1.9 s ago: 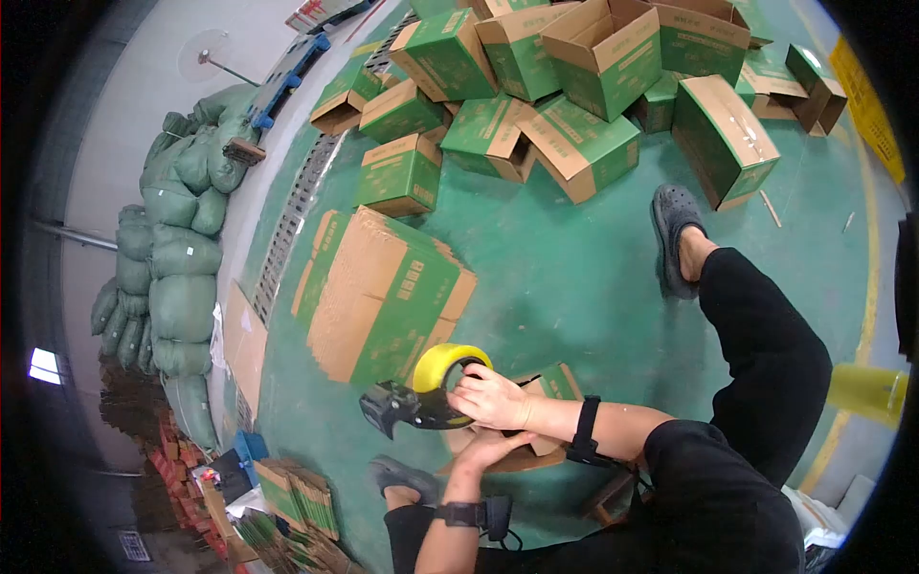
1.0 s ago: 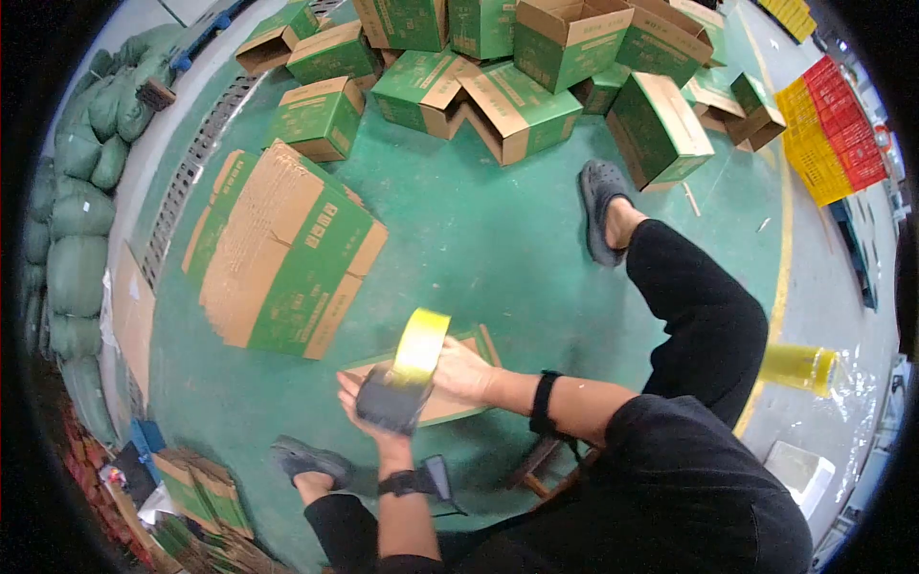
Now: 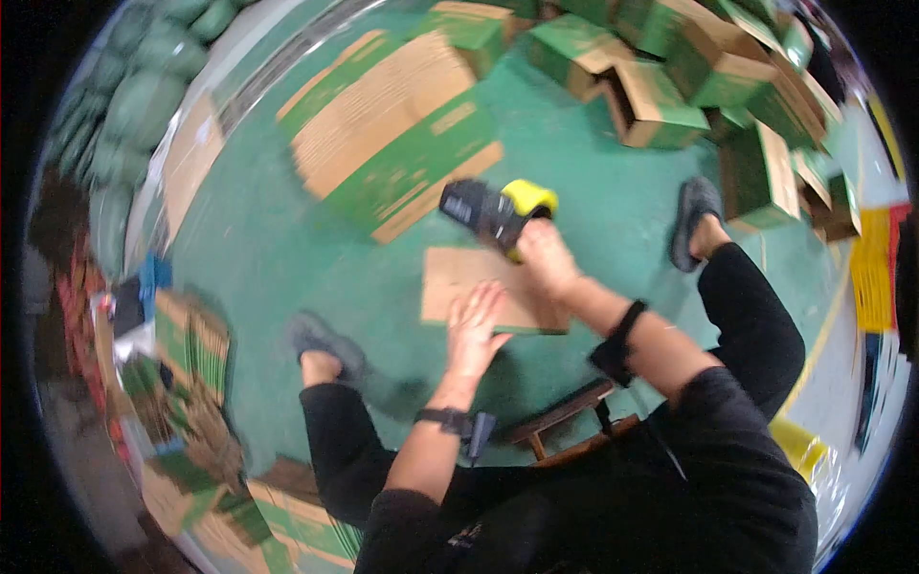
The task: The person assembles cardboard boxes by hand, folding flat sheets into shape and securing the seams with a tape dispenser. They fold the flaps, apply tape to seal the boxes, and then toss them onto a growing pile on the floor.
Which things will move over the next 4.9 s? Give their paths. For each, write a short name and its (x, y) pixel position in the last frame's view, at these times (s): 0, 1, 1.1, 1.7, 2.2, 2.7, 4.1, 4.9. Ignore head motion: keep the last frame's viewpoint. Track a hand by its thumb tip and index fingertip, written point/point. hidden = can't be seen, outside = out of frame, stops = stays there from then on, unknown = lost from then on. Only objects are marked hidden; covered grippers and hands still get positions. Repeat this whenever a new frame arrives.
black tape dispenser with yellow tape roll: (498, 215) (484, 280) (579, 293) (599, 291) (618, 274) (763, 173) (608, 290) (507, 197)
green and brown cardboard box: (492, 291) (537, 283) (525, 281) (500, 304) (495, 298) outside outside outside
green and brown cardboard box: hidden hidden hidden hidden hidden hidden (517, 343) (496, 312)
left hand: (508, 340)/(503, 292) (510, 339)/(500, 303) (512, 335)/(493, 315) (468, 241)/(441, 228) (447, 264)/(396, 264) (466, 50)/(406, 15) (458, 325)/(440, 312) (440, 304)/(416, 292)
right hand: (525, 256)/(522, 245) (495, 283)/(489, 260) (612, 310)/(597, 286) (603, 295)/(593, 281) (618, 278)/(613, 264) (789, 183)/(789, 160) (596, 363)/(607, 330) (505, 270)/(524, 241)

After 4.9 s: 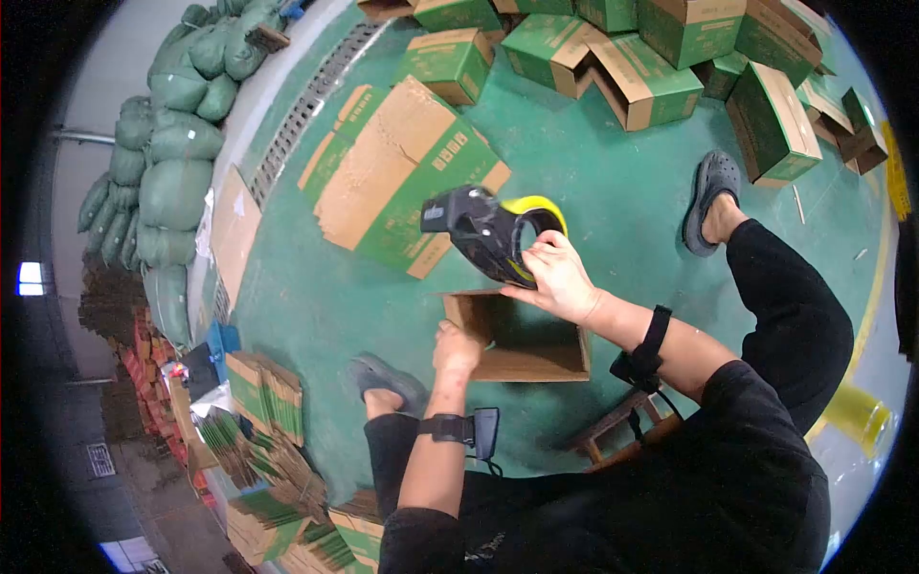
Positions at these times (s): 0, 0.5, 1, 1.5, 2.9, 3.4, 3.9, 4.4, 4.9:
black tape dispenser with yellow tape roll: (495, 232) (466, 235) (524, 249) (520, 282) (613, 328) (620, 308) (611, 120) (709, 175) (694, 171)
green and brown cardboard box: (517, 337) (520, 339) (522, 337) (523, 332) (539, 330) (544, 324) outside outside outside
left hand: (470, 335)/(448, 328) (562, 350)/(511, 318) (454, 329)/(430, 321) (533, 377)/(511, 338) (490, 307)/(455, 294) (484, 292)/(457, 291) (367, 2)/outside (393, 210)/(361, 183) (436, 278)/(437, 266)
right hand: (508, 301)/(520, 270) (498, 293)/(498, 265) (534, 307)/(530, 277) (532, 315)/(520, 289) (652, 339)/(633, 320) (615, 316)/(607, 304) (636, 116)/(630, 88) (758, 198)/(702, 180) (745, 199)/(686, 183)

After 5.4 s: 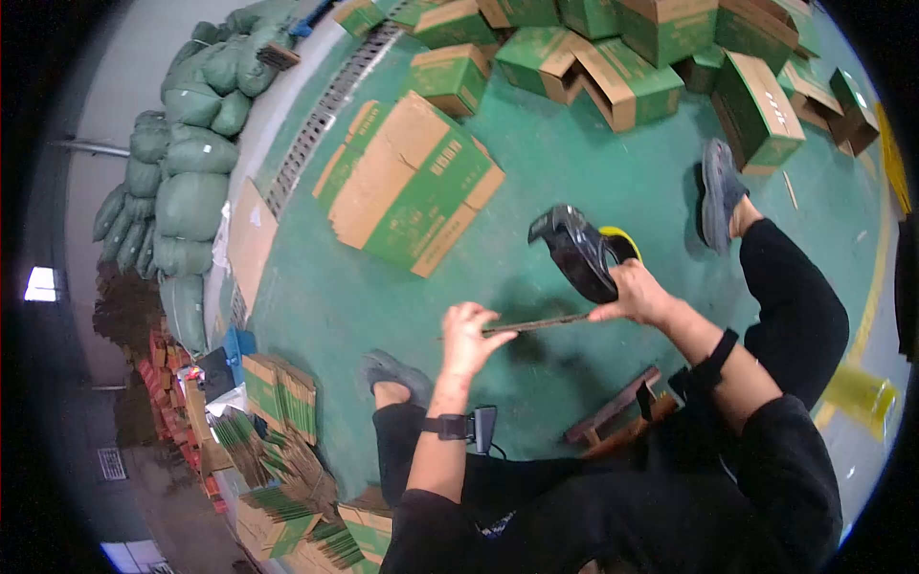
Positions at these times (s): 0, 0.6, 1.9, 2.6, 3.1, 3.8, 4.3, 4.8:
black tape dispenser with yellow tape roll: (583, 254) (562, 252) (543, 257) (535, 280) (410, 281) (458, 312) (640, 280) (630, 287)
green and brown cardboard box: (534, 324) (540, 324) (530, 340) (567, 315) (590, 283) (596, 277) (564, 313) (544, 320)
left hand: (502, 332)/(491, 321) (467, 350)/(446, 342) (511, 333)/(498, 334) (496, 311)/(461, 294) (541, 346)/(518, 311) (542, 345)/(521, 314) (489, 265)/(455, 266) (490, 271)/(465, 273)
right hand: (593, 327)/(608, 285) (590, 305)/(594, 274) (546, 292)/(534, 268) (541, 291)/(526, 274) (421, 288)/(402, 272) (454, 313)/(455, 297) (671, 287)/(651, 273) (580, 285)/(606, 282)

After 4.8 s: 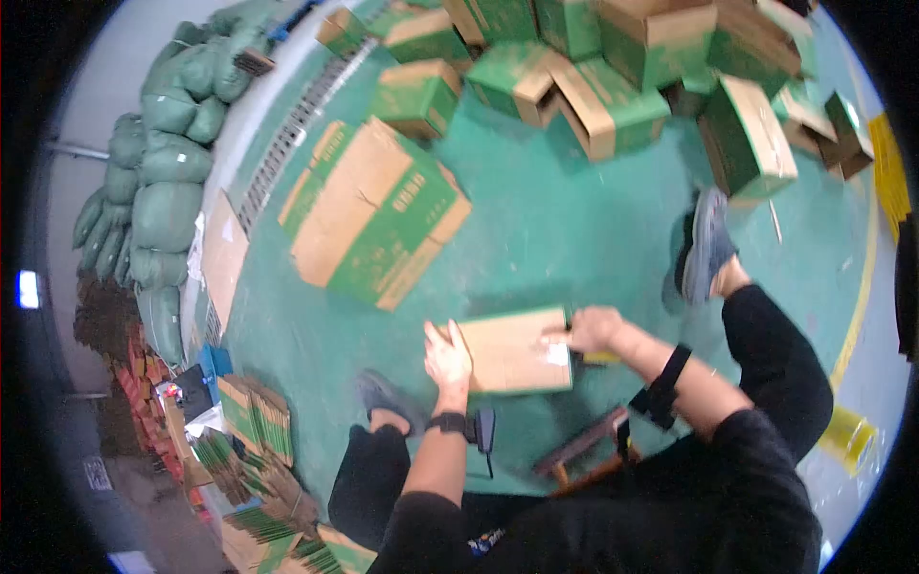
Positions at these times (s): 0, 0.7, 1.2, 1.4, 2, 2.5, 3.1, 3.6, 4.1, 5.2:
black tape dispenser with yellow tape roll: (595, 344) (789, 97) hidden hidden (444, 171) (454, 225) (487, 220) (443, 268) (424, 330) (475, 336)
green and brown cardboard box: (513, 352) outside outside outside outside hidden hidden hidden hidden hidden
green and brown cardboard box: hidden hidden hidden hidden hidden (436, 314) (471, 325) (470, 356) (499, 352) (474, 354)
left hand: (451, 323)/(426, 322) (224, 144)/(223, 123) unknown

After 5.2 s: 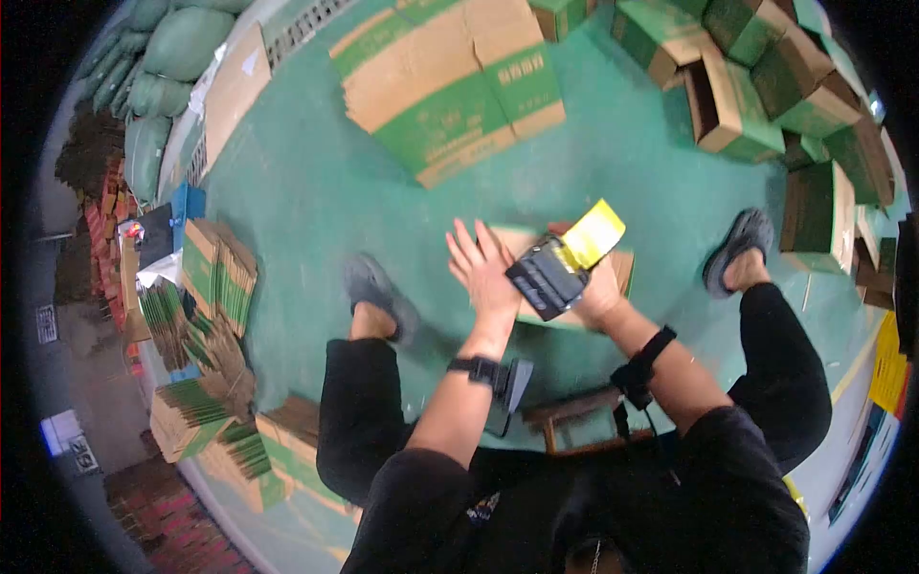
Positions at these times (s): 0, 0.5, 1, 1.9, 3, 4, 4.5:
black tape dispenser with yellow tape roll: (566, 260) (452, 206) (439, 269) (712, 317) (674, 342) (787, 384) (829, 367)
green and brown cardboard box: (557, 280) (576, 261) (543, 273) (550, 277) (536, 289) (529, 266) hidden
left hand: (502, 249)/(478, 222) (550, 327)/(547, 286) (553, 321)/(542, 283) (534, 231)/(488, 217) (502, 321)/(515, 313) (494, 305)/(493, 298) (610, 31)/(545, 28)
right hand: (555, 266)/(549, 238) (489, 235)/(451, 187) (403, 258)/(412, 244) (721, 330)/(713, 312) (619, 334)/(639, 325) (794, 384)/(791, 345) (825, 395)/(830, 347)

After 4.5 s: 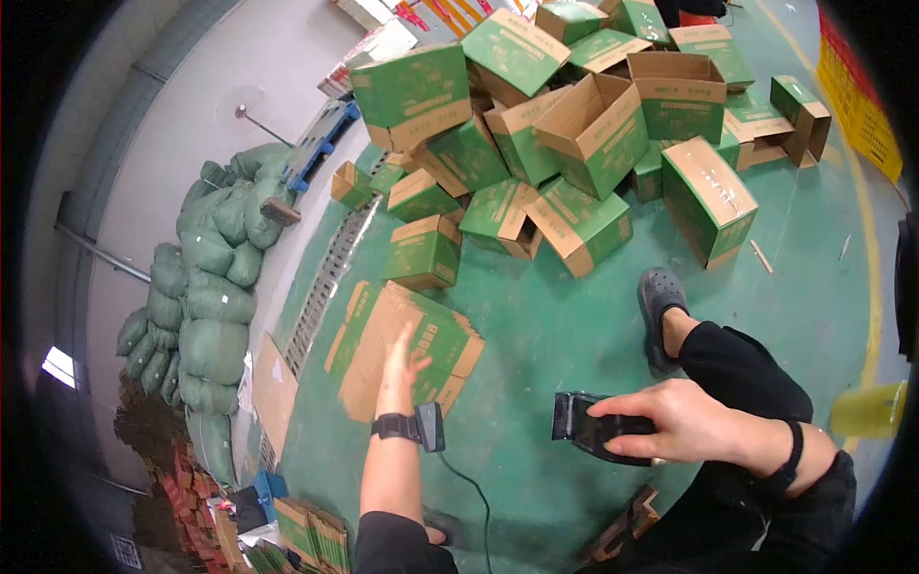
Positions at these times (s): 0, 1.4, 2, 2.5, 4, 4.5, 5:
black tape dispenser with yellow tape roll: (606, 428) (624, 311) (576, 351) (520, 423) (466, 449) (493, 419) (491, 453)
green and brown cardboard box: (412, 95) (461, 249) stops
green and brown cardboard box: hidden (445, 321) (506, 453) (498, 485) (520, 472) (495, 478) (498, 471)
left hand: (409, 321)/(397, 329) (424, 329)/(412, 321) (467, 484)/(463, 479) (454, 491)/(441, 491) (525, 479)/(511, 463) (458, 492)/(441, 480) (450, 462)/(454, 467)
right hand: (616, 450)/(601, 411) (652, 333)/(619, 344) (584, 424)/(596, 391) (535, 479)/(562, 444) (497, 463)/(490, 450) (518, 453)/(523, 440) (498, 458)/(488, 445)

